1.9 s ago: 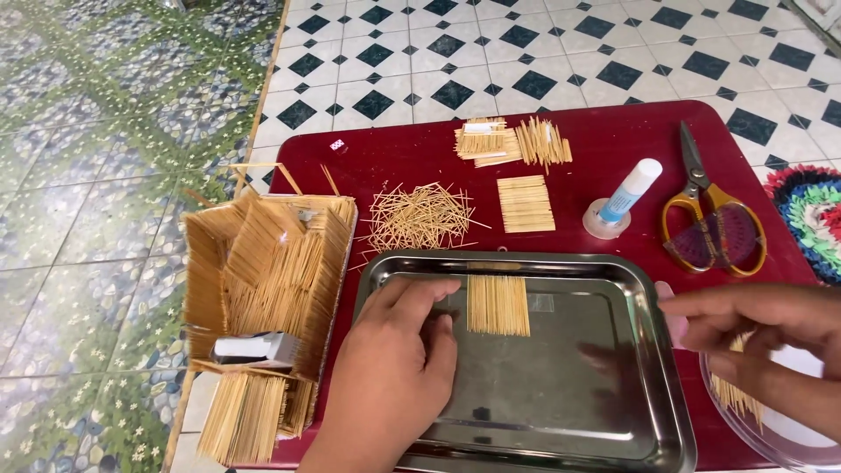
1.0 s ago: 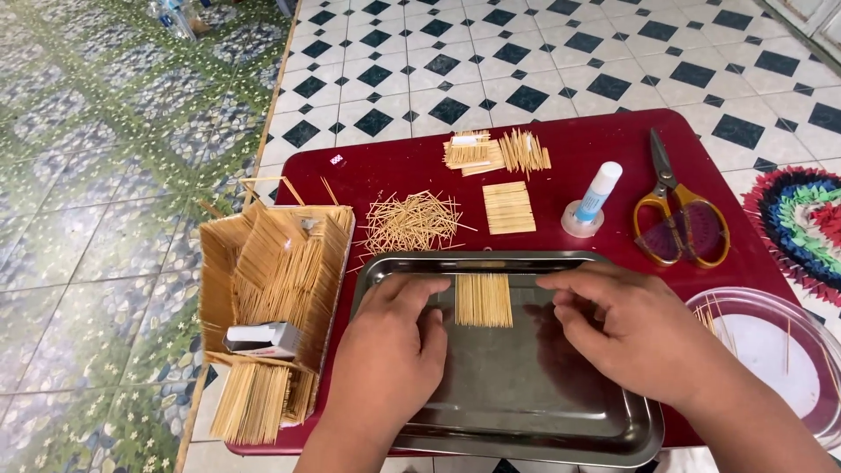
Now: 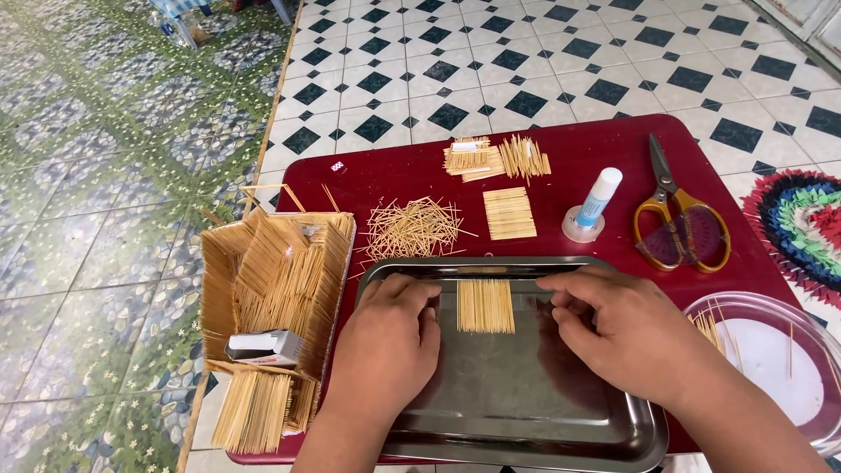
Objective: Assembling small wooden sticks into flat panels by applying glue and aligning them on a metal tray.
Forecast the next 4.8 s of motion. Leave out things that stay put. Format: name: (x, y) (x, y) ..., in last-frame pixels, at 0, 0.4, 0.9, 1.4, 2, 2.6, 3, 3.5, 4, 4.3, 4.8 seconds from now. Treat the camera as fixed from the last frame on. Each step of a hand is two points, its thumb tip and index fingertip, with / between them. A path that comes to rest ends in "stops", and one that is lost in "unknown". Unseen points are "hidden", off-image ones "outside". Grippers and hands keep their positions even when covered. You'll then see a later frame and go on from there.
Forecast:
left hand: (426, 313)/(434, 288) (426, 316)/(437, 293) (433, 338)/(456, 312) (434, 338)/(454, 310) (424, 306)/(434, 281) (431, 308)/(442, 287) (433, 298)/(444, 288) (441, 291)/(444, 295) (439, 287)/(444, 294) (423, 300)/(440, 305) (425, 296)/(441, 301)
right hand: (562, 318)/(541, 286) (554, 319)/(534, 289) (538, 337)/(511, 305) (538, 340)/(511, 312) (557, 319)/(537, 287) (554, 320)/(534, 288) stops

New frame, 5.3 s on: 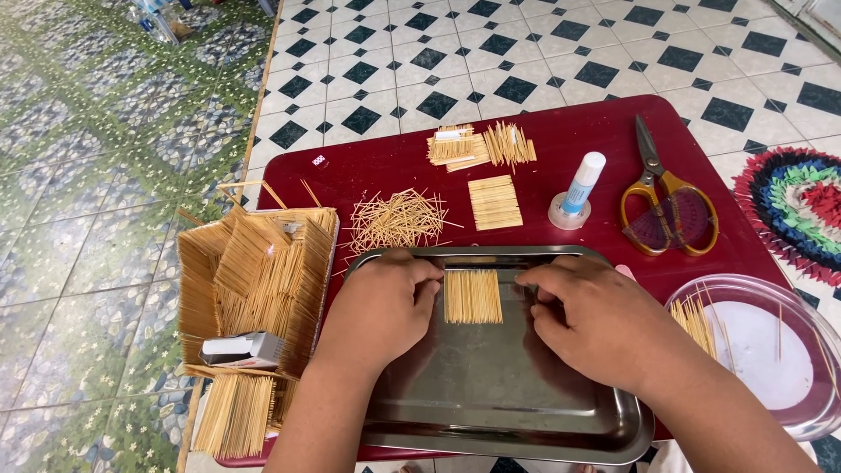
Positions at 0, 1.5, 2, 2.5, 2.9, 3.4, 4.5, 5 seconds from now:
flat panel of toothpicks: (473, 297) (473, 297) (473, 297) (475, 298) (478, 298) (480, 296) (486, 293) (490, 291)
strip of clear tape: hidden hidden hidden (450, 270) (454, 269) (458, 267) (470, 264) (472, 261)
left hand: (430, 283)/(440, 274) (427, 284)/(430, 291) (431, 281)/(431, 292) (434, 281)/(435, 293) (439, 277)/(441, 296) (443, 277)/(450, 294) (456, 274)/(467, 286) (455, 273)/(468, 287)

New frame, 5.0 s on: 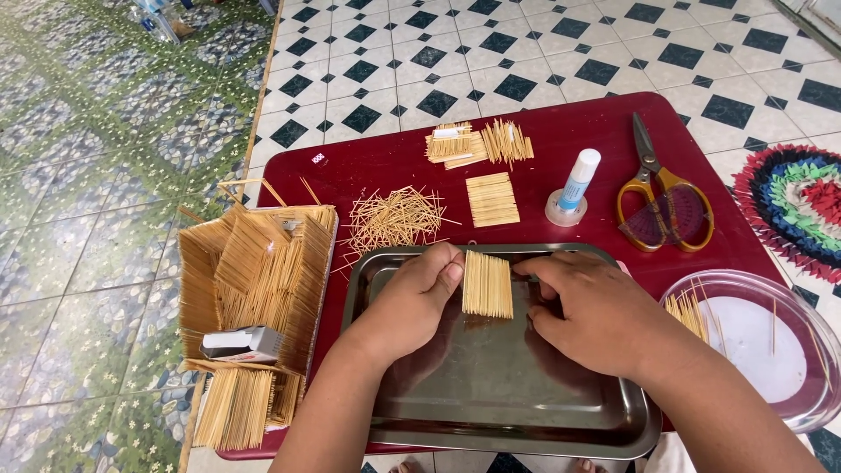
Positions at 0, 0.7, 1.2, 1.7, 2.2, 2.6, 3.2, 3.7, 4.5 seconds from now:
flat panel of toothpicks: (488, 285) (478, 288) (476, 298) stops
strip of clear tape: (469, 255) (459, 263) (446, 271) (439, 268) (437, 269) (446, 272) (450, 279) (460, 277) (457, 281)
left hand: (452, 267)/(465, 281) (437, 274)/(446, 279) (422, 286)/(431, 285) (425, 279)/(425, 276) (428, 277)/(428, 275) (438, 270)/(440, 264) (449, 311)/(443, 267) (456, 309)/(452, 258) (457, 305)/(457, 256)
right hand: (538, 312)/(523, 271) (538, 311)/(522, 272) (516, 299)/(505, 264) (456, 316)/(455, 275) (444, 315)/(447, 275) (434, 308)/(450, 284) (460, 282)/(456, 277) (469, 272)/(458, 265) (465, 276)/(449, 269)

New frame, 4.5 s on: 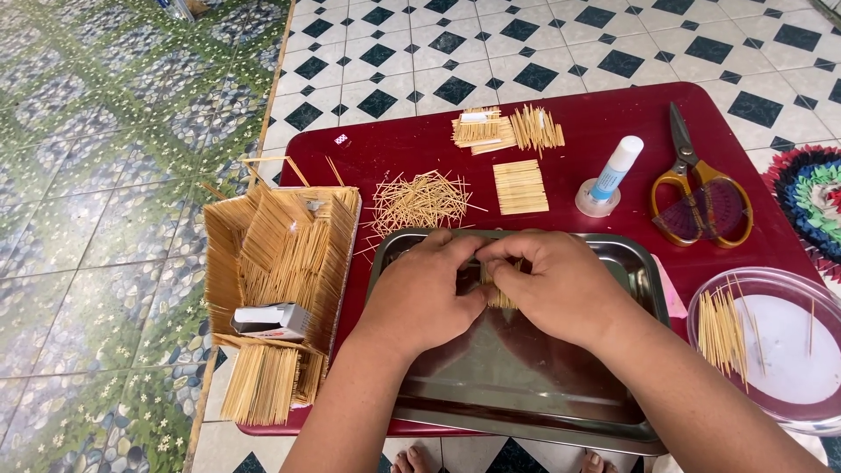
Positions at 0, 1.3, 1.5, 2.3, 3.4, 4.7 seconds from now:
left hand: (487, 294)/(486, 244) (477, 296)/(482, 270) (476, 296)/(483, 269) (478, 296)/(484, 265) stops
right hand: (496, 264)/(477, 257) (518, 270)/(513, 265) (522, 270)/(514, 266) (525, 275)/(521, 263) (569, 267)/(545, 243) (513, 347)/(488, 289)

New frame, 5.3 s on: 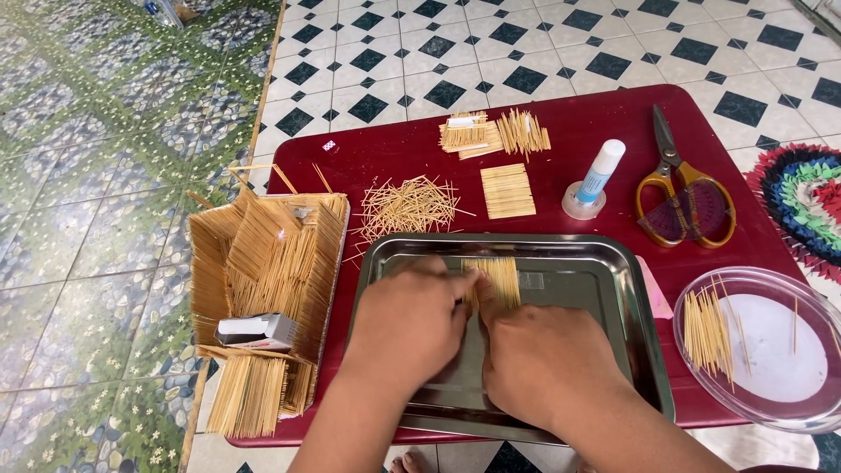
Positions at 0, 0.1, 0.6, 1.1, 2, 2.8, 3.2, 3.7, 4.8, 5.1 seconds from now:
left hand: (467, 297)/(477, 286) (459, 318)/(475, 279) (454, 330)/(469, 286) (456, 333)/(469, 287) (469, 328)/(480, 290) (487, 340)/(492, 304) (496, 329)/(497, 295) (498, 336)/(501, 302) (501, 334)/(506, 286) (504, 334)/(505, 282)
right hand: (507, 356)/(485, 281) (511, 353)/(482, 282) (522, 349)/(497, 274) (520, 345)/(512, 277) (523, 344)/(512, 278) (521, 337)/(509, 273) (528, 345)/(514, 291) (526, 335)/(512, 278) (531, 337)/(513, 290) (534, 344)/(518, 302)

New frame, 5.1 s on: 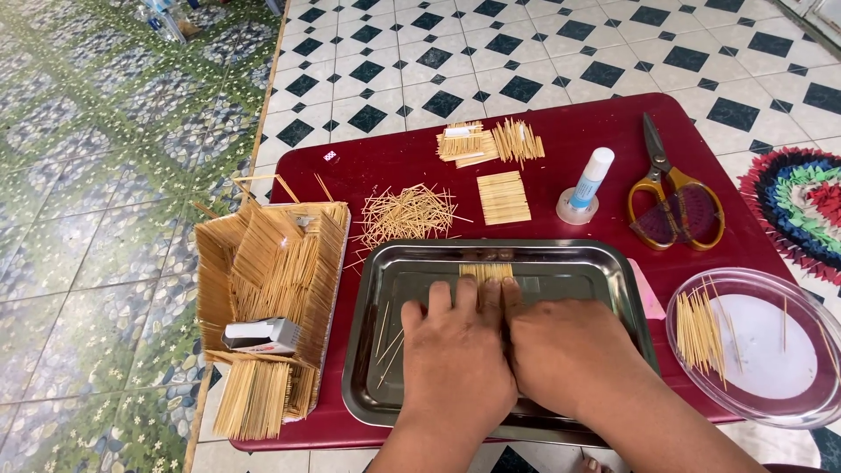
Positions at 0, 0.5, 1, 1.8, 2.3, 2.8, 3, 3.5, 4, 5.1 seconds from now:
left hand: (501, 337)/(502, 286) (502, 330)/(481, 286) (488, 338)/(474, 292) (483, 334)/(463, 287) (485, 337)/(461, 285) (474, 333)/(458, 291) (473, 335)/(458, 298) (472, 335)/(458, 303) (469, 343)/(460, 289) (471, 309)/(462, 256)
right hand: (531, 346)/(515, 306) (533, 344)/(509, 285) (518, 339)/(506, 299) (500, 332)/(480, 283) (498, 341)/(478, 284) (511, 349)/(480, 288) (512, 346)/(481, 281) (516, 345)/(492, 286) (528, 350)/(503, 287) (570, 283)/(544, 266)

